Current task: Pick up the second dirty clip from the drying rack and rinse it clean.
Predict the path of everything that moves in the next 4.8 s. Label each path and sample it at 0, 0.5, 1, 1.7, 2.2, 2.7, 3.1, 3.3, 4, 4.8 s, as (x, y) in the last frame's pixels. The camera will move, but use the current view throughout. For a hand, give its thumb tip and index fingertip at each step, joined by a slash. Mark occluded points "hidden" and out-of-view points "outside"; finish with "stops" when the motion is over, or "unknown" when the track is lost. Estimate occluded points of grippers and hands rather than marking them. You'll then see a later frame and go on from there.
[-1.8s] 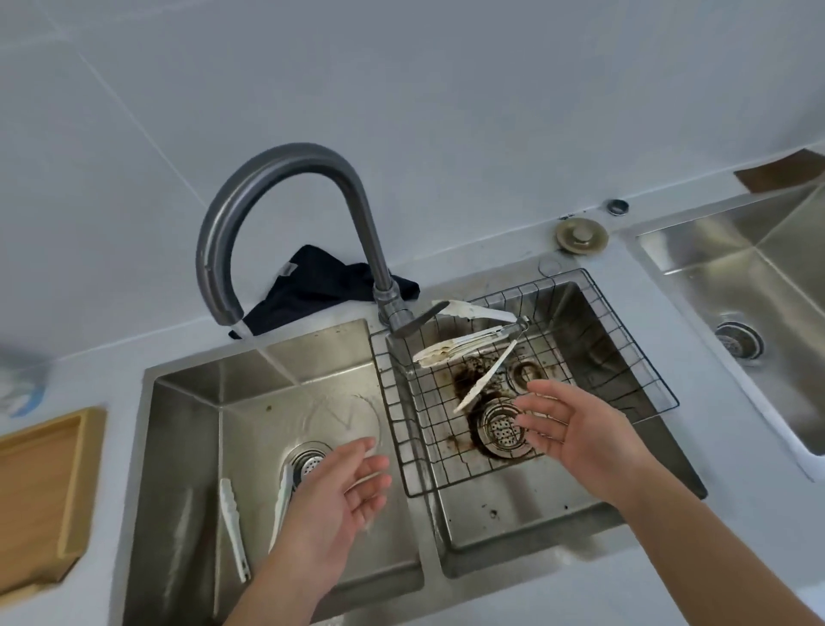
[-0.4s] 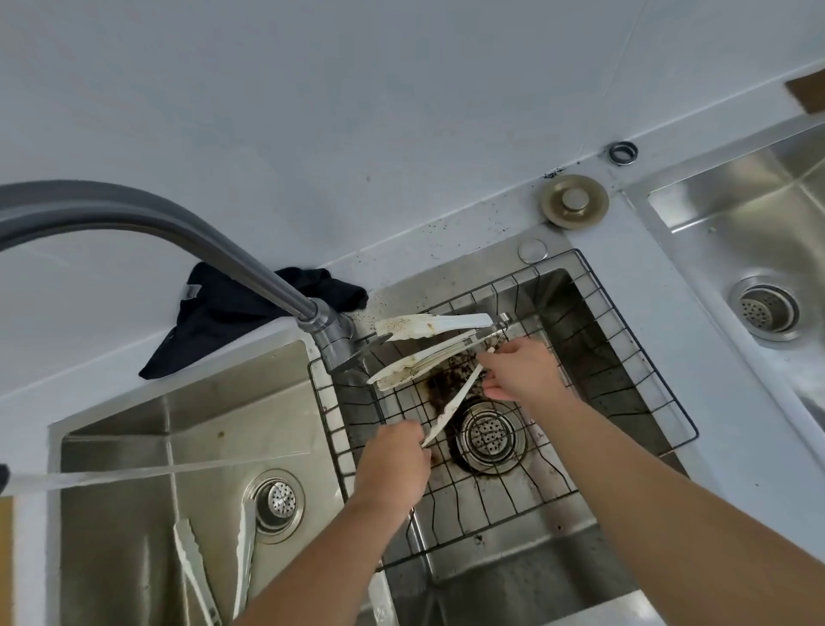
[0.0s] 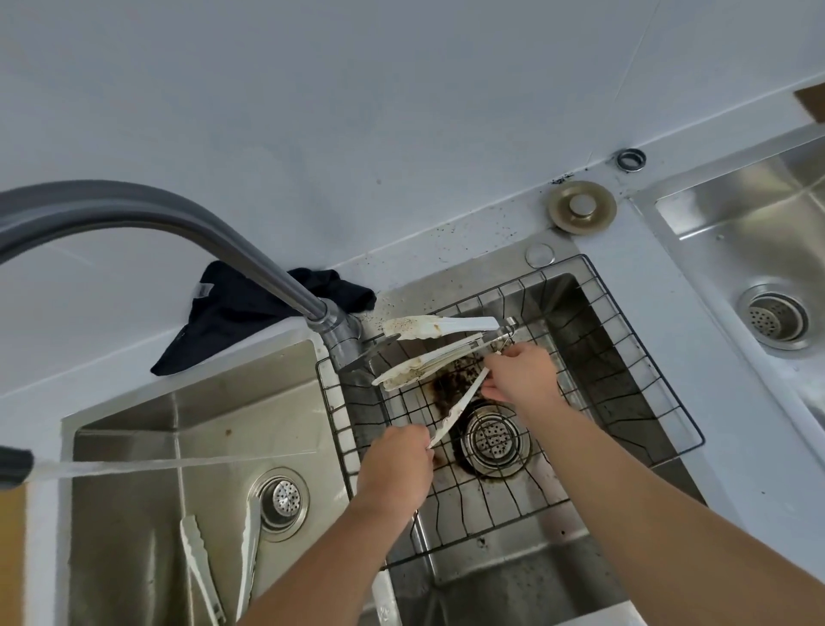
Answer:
white plastic tongs: (459, 398) (463, 415) (463, 422) (346, 488) (246, 545) (198, 565) (205, 531) (214, 514) (237, 470) (247, 478)
left hand: (428, 439)/(428, 452) (426, 459)/(426, 472) (412, 494)/(411, 501) (237, 535)/(244, 499) (122, 545)/(111, 530) (91, 549)/(101, 516) (137, 511)/(134, 463) (147, 491)/(150, 450) (242, 465)/(208, 423) (219, 432)/(229, 425)
right hand: (488, 361)/(493, 357) (493, 378)/(501, 369) (508, 378)/(528, 342) (405, 467)/(400, 435) (315, 548)/(333, 526) (253, 571)/(273, 580) (235, 561)/(259, 563) (228, 547)/(257, 550) (239, 486)/(256, 502) (257, 502)/(270, 520)

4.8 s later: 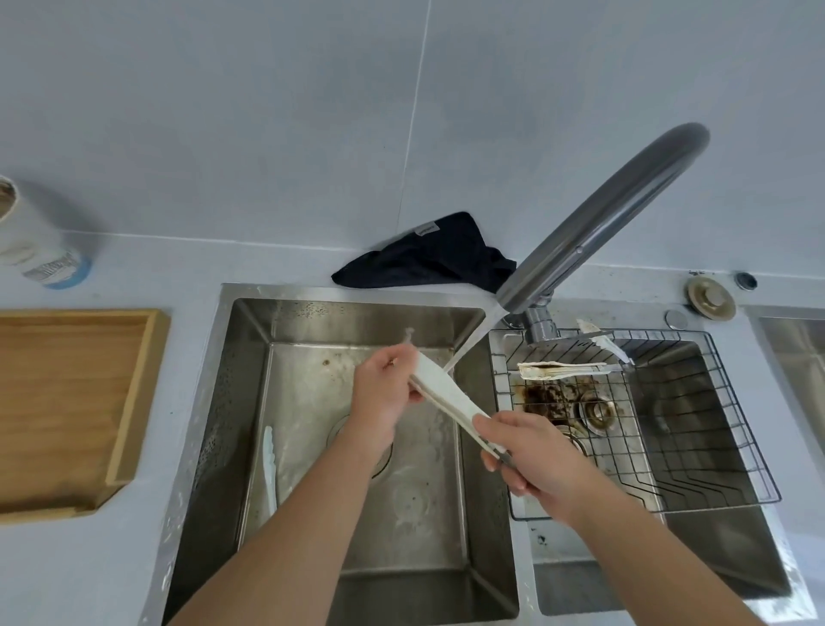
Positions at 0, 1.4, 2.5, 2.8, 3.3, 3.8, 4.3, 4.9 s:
white plastic tongs: (451, 399) (466, 405) (459, 388) (463, 387) (444, 381) (452, 374) (467, 386) (458, 403)
left hand: (416, 352)/(417, 351) (407, 335)/(428, 353) (441, 373)/(434, 353) (443, 375)/(445, 364) (420, 375)/(421, 382) (428, 369)/(427, 375) (440, 371)/(436, 378) (407, 373)/(412, 382)
right hand: (475, 420)/(470, 440) (468, 443)/(490, 430) (489, 396)/(464, 452) (503, 391)/(469, 449) (473, 393)/(452, 445) (485, 382)/(468, 438) (503, 388)/(479, 441) (499, 411)/(465, 455)

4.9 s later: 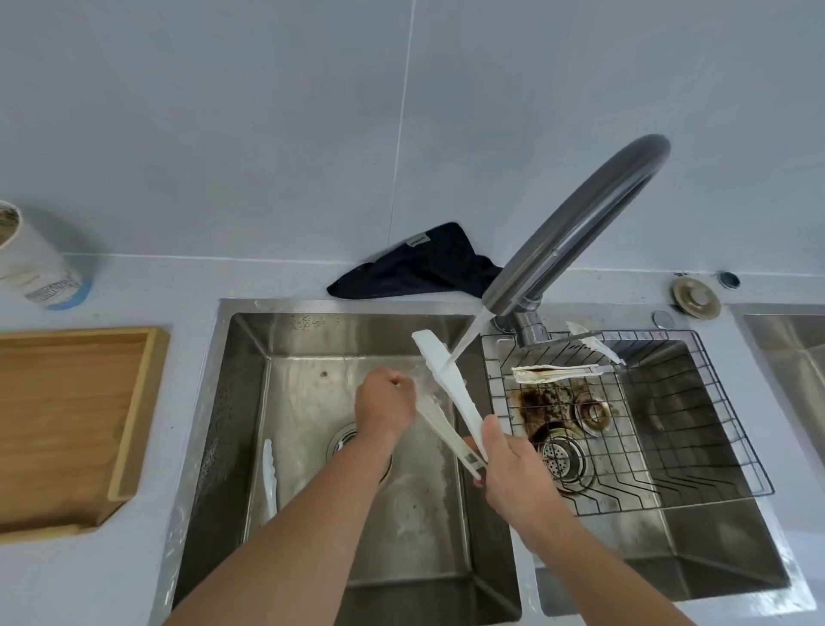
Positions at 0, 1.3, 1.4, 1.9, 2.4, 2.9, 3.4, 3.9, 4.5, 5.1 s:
white plastic tongs: (454, 408) (468, 402) (472, 402) (470, 410) (466, 411) (450, 399) (460, 388) (433, 362) (453, 393) (468, 406)
left hand: (403, 380)/(408, 390) (416, 360)/(425, 367) (430, 364)/(436, 362) (416, 364)/(427, 364) (462, 366)/(423, 321) (418, 351)/(417, 347) (427, 391)/(414, 363) (449, 394)/(421, 353) (414, 394)/(420, 392) (413, 390)/(419, 400)
right hand: (493, 413)/(462, 458) (506, 405)/(478, 452) (513, 404)/(484, 452) (518, 414)/(474, 445) (496, 415)/(479, 466) (478, 419)/(474, 431) (469, 409)/(484, 373) (460, 364)/(464, 398) (464, 397)/(478, 429) (483, 408)/(487, 440)

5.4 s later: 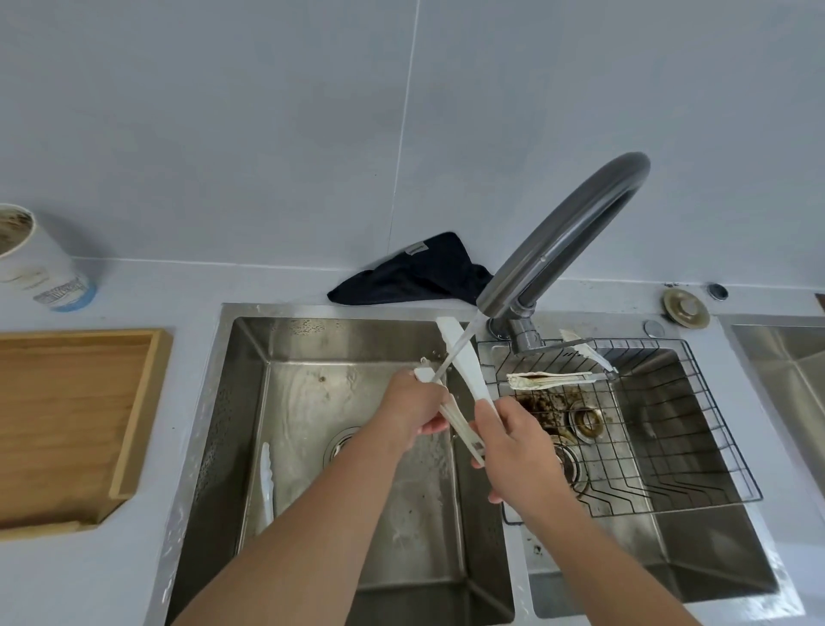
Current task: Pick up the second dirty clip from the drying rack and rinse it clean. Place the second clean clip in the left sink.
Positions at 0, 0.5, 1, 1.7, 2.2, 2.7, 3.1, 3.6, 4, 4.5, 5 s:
white plastic tongs: (467, 396) (456, 409) (415, 468) (341, 506) (317, 501) (315, 501) (311, 502) (315, 494) stops
left hand: (443, 398)/(441, 388) (409, 392)/(420, 394) (416, 490)/(372, 449) (334, 511)/(316, 464) (305, 483)/(304, 455) (292, 495)/(295, 469) (292, 488)/(300, 477) (292, 489)/(291, 481) (288, 476)/(297, 478) (336, 474)/(355, 478) (485, 436)/(497, 441)
right hand: (478, 401)/(476, 429) (477, 415)/(466, 427) (436, 470)/(433, 460) (345, 517)/(352, 501) (332, 527)/(320, 516) (323, 528)/(315, 509) (323, 527)/(313, 514) (360, 481)/(356, 486) (410, 449)/(388, 463) (506, 439)/(470, 451) (647, 421)/(609, 425)

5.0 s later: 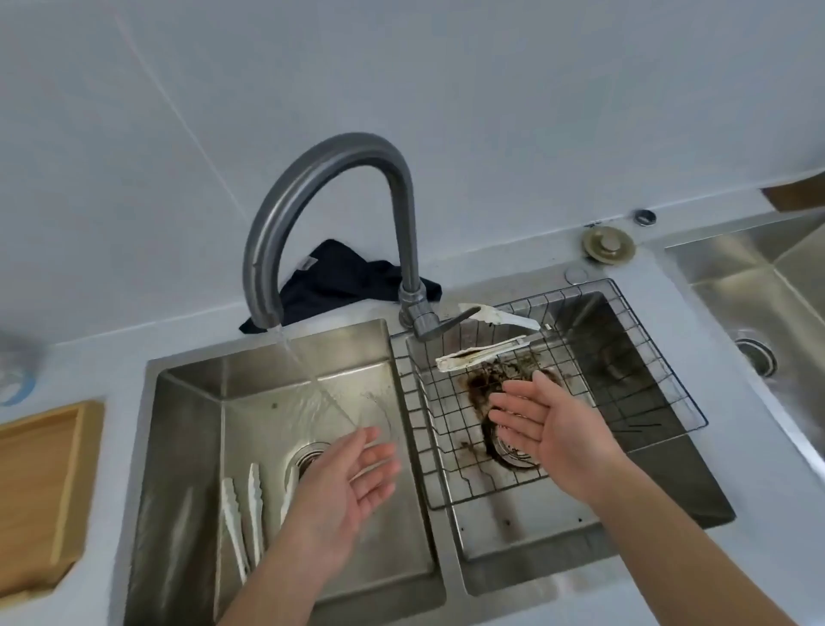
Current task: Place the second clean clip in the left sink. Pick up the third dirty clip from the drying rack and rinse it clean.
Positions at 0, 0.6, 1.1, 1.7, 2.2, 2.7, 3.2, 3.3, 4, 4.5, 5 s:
white plastic tongs: (492, 333) (492, 333) (494, 337) (495, 338) (510, 350) (511, 354) (488, 361) (474, 367) (394, 427) (375, 440) (358, 415)
left hand: (362, 432)/(383, 434) (481, 365)/(483, 356) (486, 326)/(479, 332) (485, 313)/(496, 318) (503, 330)/(517, 337) (498, 337)/(509, 343) (453, 352)/(465, 366) (428, 386)/(438, 394) (374, 430)/(366, 422) (348, 432)/(343, 421) (342, 412)/(285, 377)
right hand: (537, 378)/(506, 390) (582, 321)/(563, 332) (557, 320)/(556, 322) (547, 326)/(547, 332) (558, 330)/(564, 336) (563, 340)/(554, 348) (551, 366)/(533, 364) (533, 379)/(518, 377) (427, 463)/(421, 459) (369, 464)/(366, 481) (345, 424)/(350, 452)

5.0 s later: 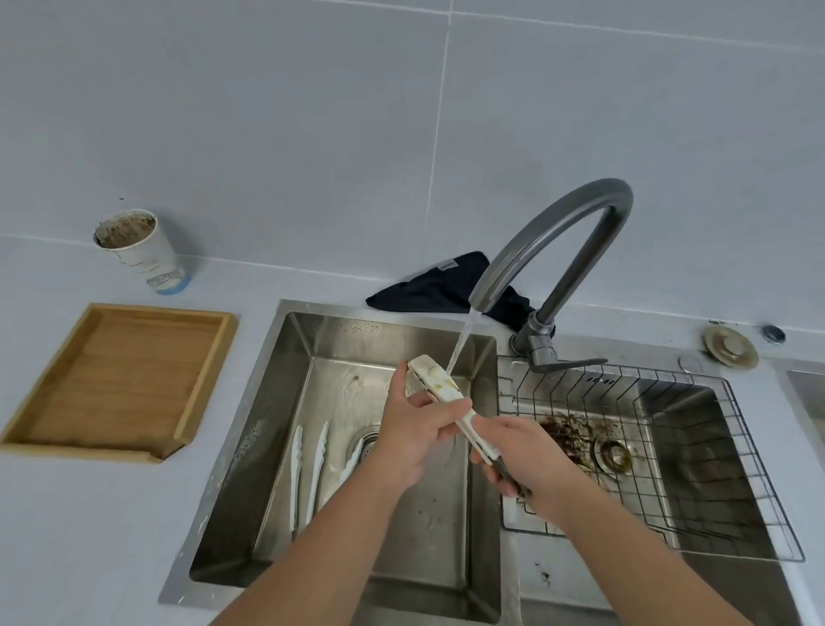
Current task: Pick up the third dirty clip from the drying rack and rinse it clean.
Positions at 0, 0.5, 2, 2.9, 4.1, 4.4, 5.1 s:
white plastic tongs: (462, 414) (451, 394) (444, 380) (459, 385) (483, 387) (462, 386) (487, 378)
left hand: (471, 406)/(414, 357) (420, 356)/(421, 363) (440, 381)/(433, 371) (419, 356)/(420, 367) (458, 384)/(444, 350) (443, 380)/(433, 360) (465, 360)/(422, 319)
right hand: (470, 417)/(466, 443) (469, 409)/(468, 435) (461, 380)/(459, 433) (477, 388)/(472, 435) (507, 381)/(484, 433) (481, 384)/(466, 441) (475, 404)/(504, 358)

